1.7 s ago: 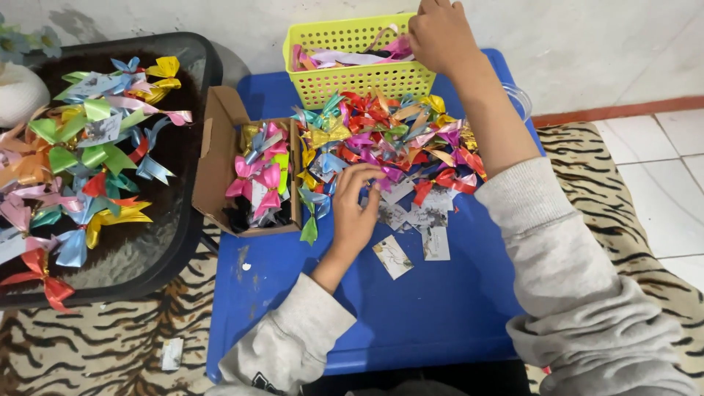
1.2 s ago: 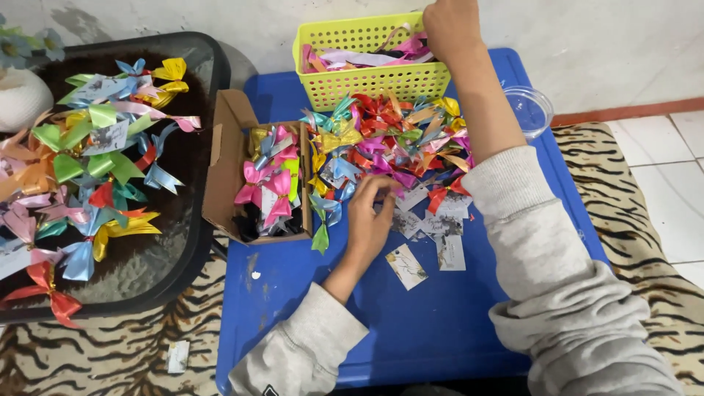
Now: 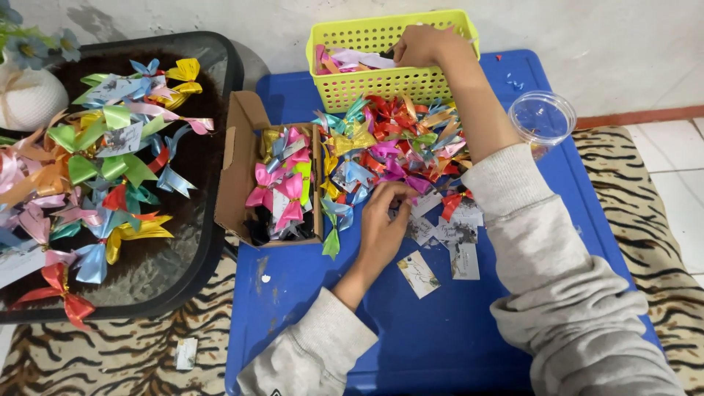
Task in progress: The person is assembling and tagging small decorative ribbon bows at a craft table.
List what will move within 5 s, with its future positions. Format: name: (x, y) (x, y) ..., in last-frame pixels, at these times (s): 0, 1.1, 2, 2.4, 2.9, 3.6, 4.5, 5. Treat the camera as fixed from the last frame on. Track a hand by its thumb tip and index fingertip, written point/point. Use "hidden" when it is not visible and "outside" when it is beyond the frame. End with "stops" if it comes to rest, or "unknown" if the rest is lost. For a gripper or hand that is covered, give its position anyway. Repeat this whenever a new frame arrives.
pink satin ribbon: hidden (395, 170) (445, 209) (420, 226) (439, 229) (416, 237) (423, 184) (423, 206)
left hand: (409, 199)/(417, 196) (419, 212)/(416, 199) (441, 234)/(427, 216) (438, 227)/(432, 220) (425, 217)/(417, 227) (408, 206)/(401, 215) (393, 206)/(400, 181) (417, 206)/(406, 194)
right hand: (403, 56)/(396, 70) (434, 219)/(431, 219) (448, 209)/(455, 205) (441, 222)/(433, 222) (467, 211)/(435, 221) (431, 250)/(419, 229) (453, 199)/(442, 195) (440, 213)/(436, 207)

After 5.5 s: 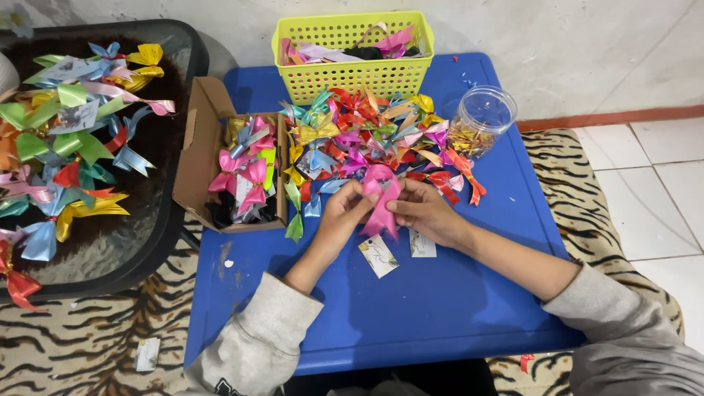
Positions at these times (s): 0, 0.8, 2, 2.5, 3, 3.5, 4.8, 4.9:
pink satin ribbon: (381, 198) (375, 192) (377, 194) (378, 194) (383, 196) (391, 210) stops
left hand: (372, 195)/(368, 200) (382, 200)/(379, 190) (387, 205)/(384, 198) (387, 204)/(385, 194) (389, 209)/(387, 203) (393, 218)/(391, 211) (386, 216)/(384, 212) (388, 218)/(384, 213)
right hand: (389, 207)/(390, 199) (388, 204)/(387, 198) (386, 205)/(388, 200) (387, 204)/(389, 201) (412, 172)/(392, 187) (399, 192)/(395, 200) (390, 205)/(389, 202) (390, 206)/(390, 202)

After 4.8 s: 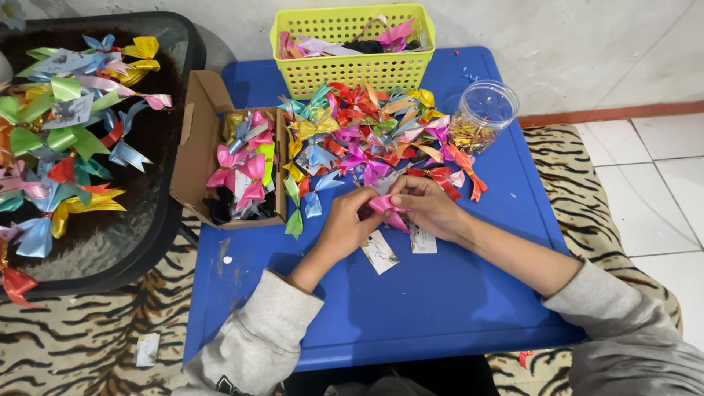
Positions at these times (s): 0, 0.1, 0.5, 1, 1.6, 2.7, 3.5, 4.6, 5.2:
left hand: (387, 212)/(385, 209) (389, 214)/(384, 209) (388, 213)/(384, 207) (383, 217)/(385, 208) (376, 198)/(380, 199) (376, 200)/(377, 198) (380, 200)/(381, 198) (377, 198)/(375, 196) (376, 197)/(375, 197)
right hand: (390, 201)/(389, 198) (391, 203)/(390, 198) (385, 205)/(384, 199) (383, 211)/(384, 199) (382, 207)/(381, 183) (384, 203)/(385, 173) (382, 204)/(385, 174) (487, 105)/(482, 115) (493, 111)/(494, 116)

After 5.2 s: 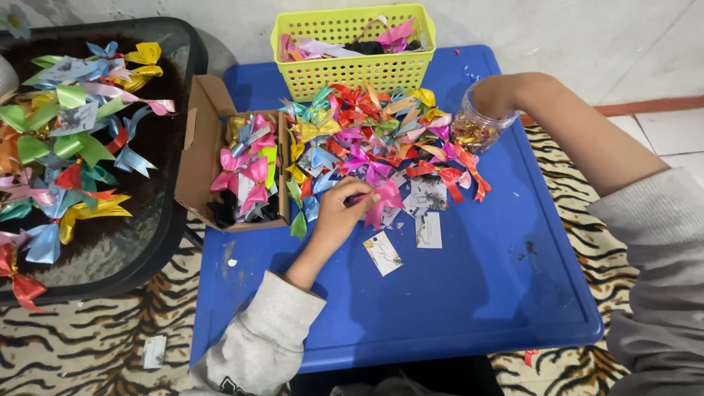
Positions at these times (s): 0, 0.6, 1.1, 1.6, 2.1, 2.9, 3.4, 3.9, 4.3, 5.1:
pink satin ribbon: (384, 199) (384, 200) (383, 199) (383, 201) (384, 200) (399, 209) (399, 204) (404, 209) (407, 211) (381, 185)
left hand: (380, 197)/(378, 197) (379, 197)/(376, 195) (379, 197)/(376, 195) (379, 196)/(377, 197) (379, 196)/(379, 195) (402, 208)/(402, 202) (400, 203)/(400, 205) (399, 210)/(401, 209) (400, 211)/(400, 210) (370, 186)/(371, 182)
right hand: (496, 109)/(497, 115) (488, 142)/(486, 125) (485, 149)/(483, 118) (498, 114)/(498, 121) (513, 95)/(515, 101) (401, 183)/(398, 180) (389, 194)/(389, 191) (400, 181)/(400, 181) (402, 185)/(400, 184) (394, 203)/(392, 200)

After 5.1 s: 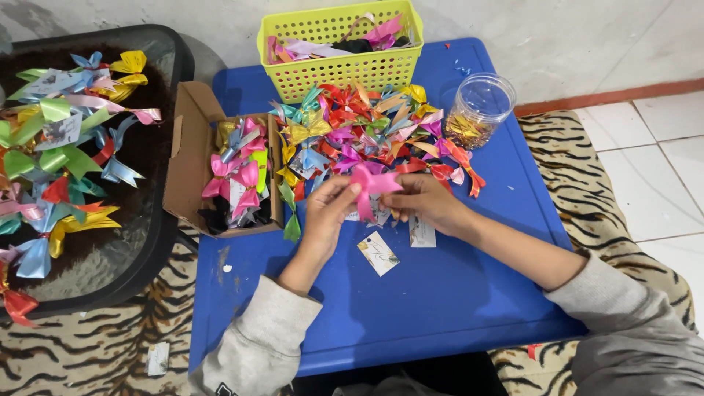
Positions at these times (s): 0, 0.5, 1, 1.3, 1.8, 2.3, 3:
pink satin ribbon: (371, 185) (379, 197) stops
left hand: (359, 187)/(360, 182) (378, 197)/(379, 193) (373, 195)/(376, 190) (371, 195)/(375, 190) (377, 200)/(373, 193) stops
right hand: (385, 203)/(383, 200) (384, 205)/(383, 198) (384, 204)/(376, 194) (375, 215)/(373, 190) (379, 204)/(378, 173) (378, 207)/(377, 188) (378, 203)/(378, 184)

